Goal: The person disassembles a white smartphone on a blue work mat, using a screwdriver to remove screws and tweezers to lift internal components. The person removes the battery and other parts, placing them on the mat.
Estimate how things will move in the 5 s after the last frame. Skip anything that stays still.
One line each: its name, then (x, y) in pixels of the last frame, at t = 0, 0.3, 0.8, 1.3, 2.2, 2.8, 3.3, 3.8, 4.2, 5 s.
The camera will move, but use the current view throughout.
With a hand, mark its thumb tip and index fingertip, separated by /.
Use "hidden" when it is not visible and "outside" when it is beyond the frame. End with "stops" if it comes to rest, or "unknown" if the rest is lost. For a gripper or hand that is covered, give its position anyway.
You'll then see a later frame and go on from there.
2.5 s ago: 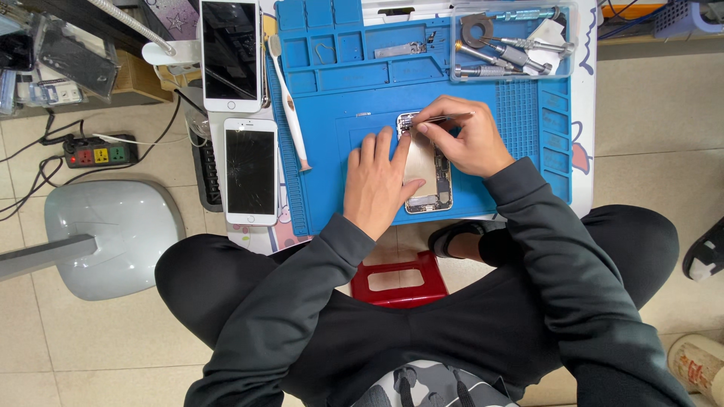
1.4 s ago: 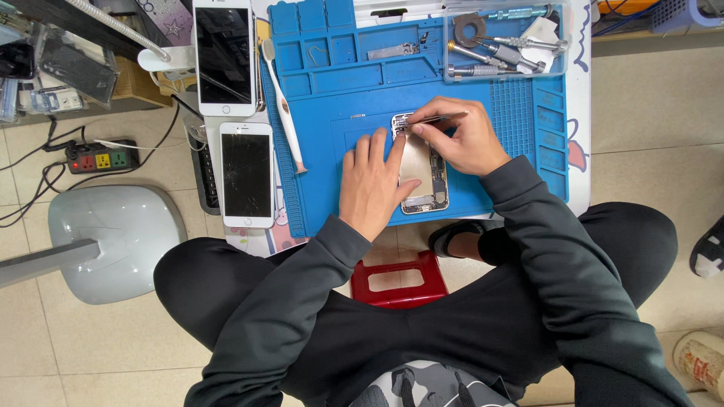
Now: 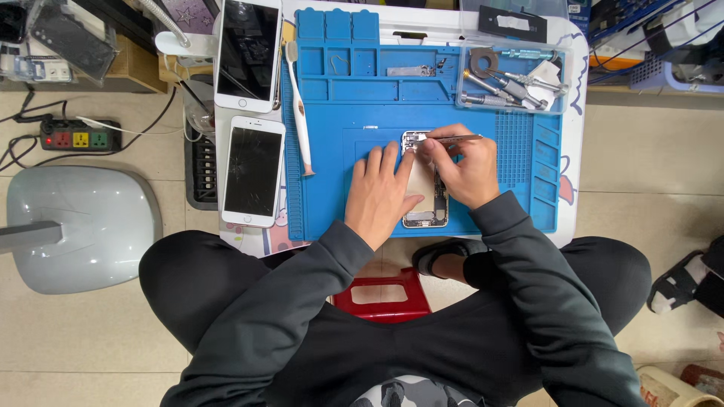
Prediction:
curved metal tweezers: (452, 138) (443, 145) (441, 146) (439, 147) (391, 105) (386, 105) (387, 105) (482, 144) (477, 161) (481, 143)
right hand: (431, 139)/(427, 136) (425, 144)/(420, 141) (422, 145)/(417, 142) (422, 144)/(418, 143) (368, 110)/(367, 114) (366, 110)/(363, 112) (367, 109)/(364, 109) (466, 132)/(459, 129) (485, 155)/(478, 149) (486, 139)/(485, 140)

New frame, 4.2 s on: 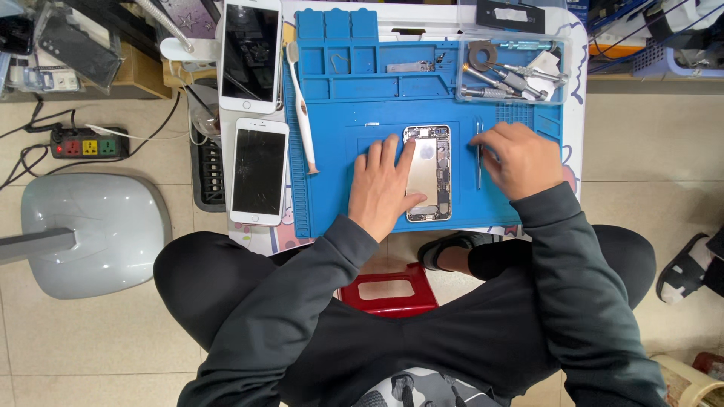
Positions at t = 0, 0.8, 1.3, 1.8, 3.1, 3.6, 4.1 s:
curved metal tweezers: (478, 155) (488, 132) (488, 126) (493, 141) (481, 164) stops
right hand: (486, 149)/(478, 143) (486, 132)/(485, 133) (486, 133)/(496, 127) (488, 136)/(487, 127) (510, 147)/(497, 135) (514, 80)/(520, 75) (488, 93)/(493, 86)

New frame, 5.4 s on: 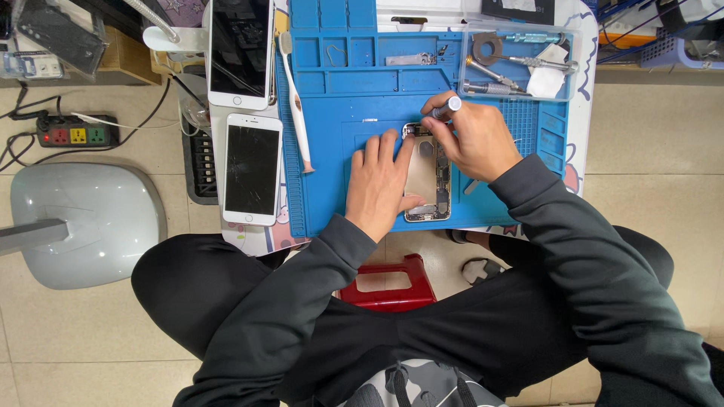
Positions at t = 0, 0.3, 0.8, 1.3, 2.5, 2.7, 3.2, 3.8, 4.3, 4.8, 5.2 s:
silver precision screwdriver: (445, 110) (443, 110) (442, 114) (436, 116) (426, 120) stops

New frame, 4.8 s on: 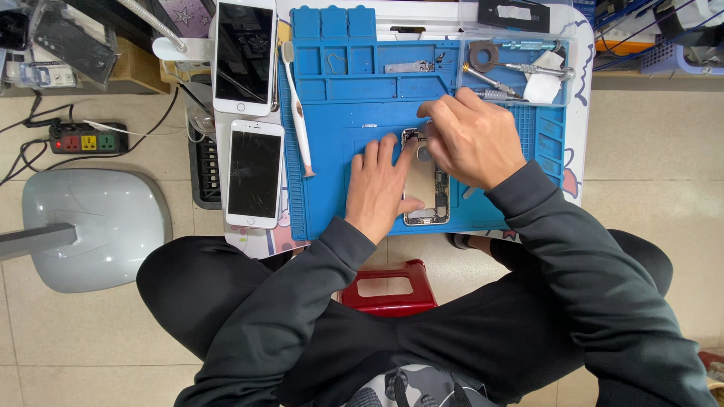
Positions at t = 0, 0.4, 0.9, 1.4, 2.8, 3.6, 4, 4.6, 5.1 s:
curved metal tweezers: (468, 191) (468, 191) (468, 191) (468, 191) (468, 191) (468, 191) (468, 191) (483, 183) (495, 133)
silver precision screwdriver: (424, 124) (425, 127) (425, 126) (423, 126) (464, 105) (552, 71) (525, 81) (516, 85) (516, 85)
left hand: (419, 209)/(413, 141) (419, 208)/(413, 142) (419, 209)/(413, 142) (419, 208)/(414, 142) (415, 141)/(415, 136) (420, 146)/(422, 142) (440, 169)/(436, 167) (405, 142)/(407, 139) (410, 142)/(412, 137)
right hand: (431, 121)/(427, 114) (429, 133)/(423, 115) (426, 132)/(420, 117) (434, 130)/(421, 120) (448, 112)/(465, 83) (531, 68)/(549, 57) (512, 78)/(520, 73) (506, 176)/(498, 161) (503, 128)/(512, 129)

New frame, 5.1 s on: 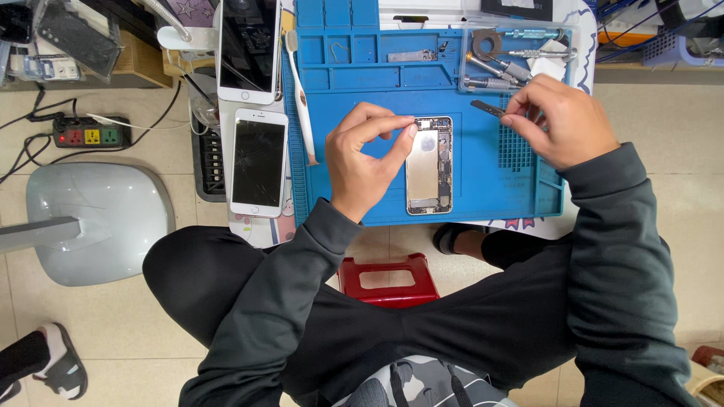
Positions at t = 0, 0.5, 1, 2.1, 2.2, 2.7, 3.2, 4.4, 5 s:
curved metal tweezers: (496, 112) (501, 94) (526, 91) (506, 104) (505, 104) (448, 82) (402, 90) (375, 98) (482, 148)
left hand: (412, 127)/(414, 122) (417, 130)/(415, 130) (422, 134)/(421, 132) (426, 142)/(428, 146) (427, 141)/(429, 144) (424, 171)/(411, 130) (425, 172)/(409, 129) (424, 173)/(404, 151) (432, 211)/(425, 164)
right hand: (504, 116)/(513, 117) (490, 119)/(489, 107) (486, 111)/(485, 104) (466, 130)/(462, 130) (465, 130)/(462, 132) (438, 89)/(435, 93) (410, 95)/(406, 102) (389, 99)/(385, 95) (489, 137)/(481, 135)

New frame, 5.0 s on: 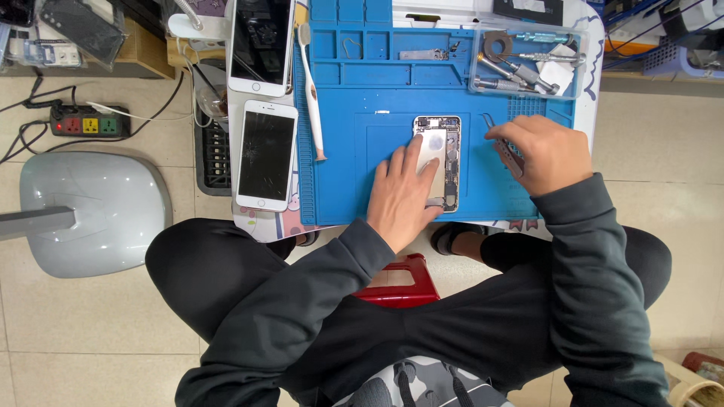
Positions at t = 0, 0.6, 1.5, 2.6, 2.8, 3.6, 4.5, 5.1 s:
curved metal tweezers: (506, 145) hidden hidden (535, 128) (535, 128) (535, 128) (535, 128) hidden
silver precision screwdriver: (529, 76) (529, 76) (529, 76) (529, 76) (529, 76) (526, 73) (465, 133) (451, 141)
left hand: (439, 211)/(433, 162) (430, 210)/(429, 187) (453, 209)/(442, 187) (416, 141)/(421, 139) (416, 140)/(424, 135) (416, 138)/(417, 139) (409, 147)/(409, 156) (413, 154)/(405, 159)
right hand: (500, 138)/(493, 136) (464, 128)/(449, 124) (458, 135)/(436, 140) (451, 173)/(443, 165) (453, 173)/(443, 163) (535, 73)/(542, 64) (458, 127)/(459, 126) (442, 136)/(444, 137)

